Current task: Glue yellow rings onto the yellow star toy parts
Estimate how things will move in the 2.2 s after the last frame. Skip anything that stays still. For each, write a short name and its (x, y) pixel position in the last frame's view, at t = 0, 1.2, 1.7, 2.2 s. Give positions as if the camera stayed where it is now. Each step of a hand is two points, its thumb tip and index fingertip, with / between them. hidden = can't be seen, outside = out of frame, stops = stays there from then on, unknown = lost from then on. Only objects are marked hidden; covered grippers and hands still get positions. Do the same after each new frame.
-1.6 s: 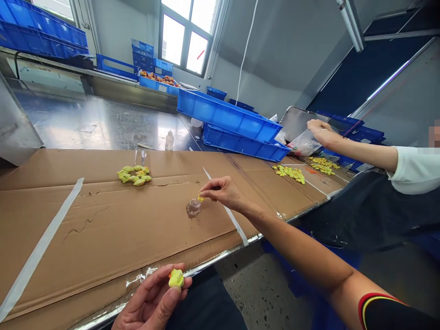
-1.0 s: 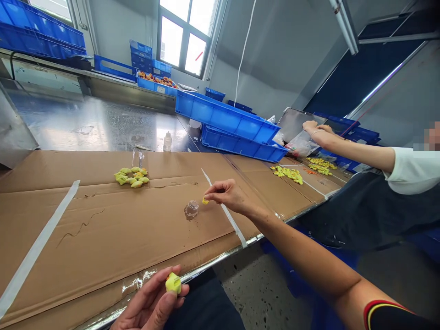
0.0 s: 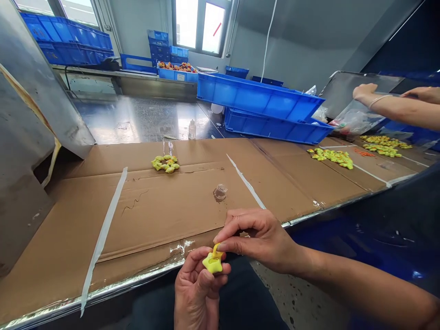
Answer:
yellow plastic ring: (217, 250) (216, 259) (217, 259) (210, 254)
left hand: (216, 268)/(210, 249) (218, 269)/(211, 254) (216, 267)/(212, 253) (206, 260)/(214, 253)
right hand: (216, 248)/(215, 246) (217, 256)/(214, 257) (218, 263)/(208, 251) (226, 239)/(212, 232)

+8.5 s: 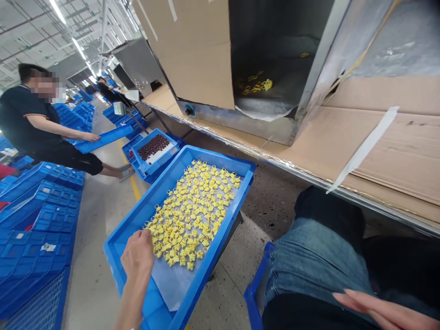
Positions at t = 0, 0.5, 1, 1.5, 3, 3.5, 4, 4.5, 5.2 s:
yellow star toy with ring: hidden (343, 269) (358, 262) (381, 275) (407, 303) (430, 302) (429, 290) (431, 289) (431, 299)
left hand: (155, 232)/(156, 233) (351, 278)/(349, 262) (360, 276)/(363, 262) (362, 280)/(370, 272) (363, 291)/(397, 300) (394, 298)/(408, 290) (428, 305)/(400, 277) (432, 298)/(401, 269) (419, 301)/(383, 273)

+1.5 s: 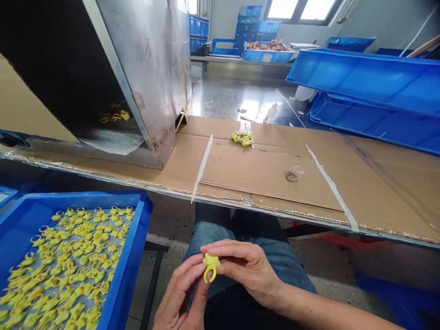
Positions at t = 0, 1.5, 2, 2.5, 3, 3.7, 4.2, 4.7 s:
yellow star toy with ring: (211, 266) (221, 280) (227, 270) (227, 258) (227, 258) (229, 265) (230, 256) (237, 264)
left hand: (208, 275)/(208, 267) (210, 285)/(217, 282) (219, 279)/(220, 268) (229, 270)/(219, 257) (228, 265)/(219, 251) (227, 269)/(217, 258) (233, 260)/(220, 249) (239, 273)/(226, 258)
right hand: (216, 271)/(209, 253) (226, 298)/(219, 266) (231, 286)/(224, 256) (232, 265)/(231, 253) (234, 264)/(228, 248) (236, 262)/(230, 256) (237, 252)/(229, 249) (247, 265)/(238, 258)

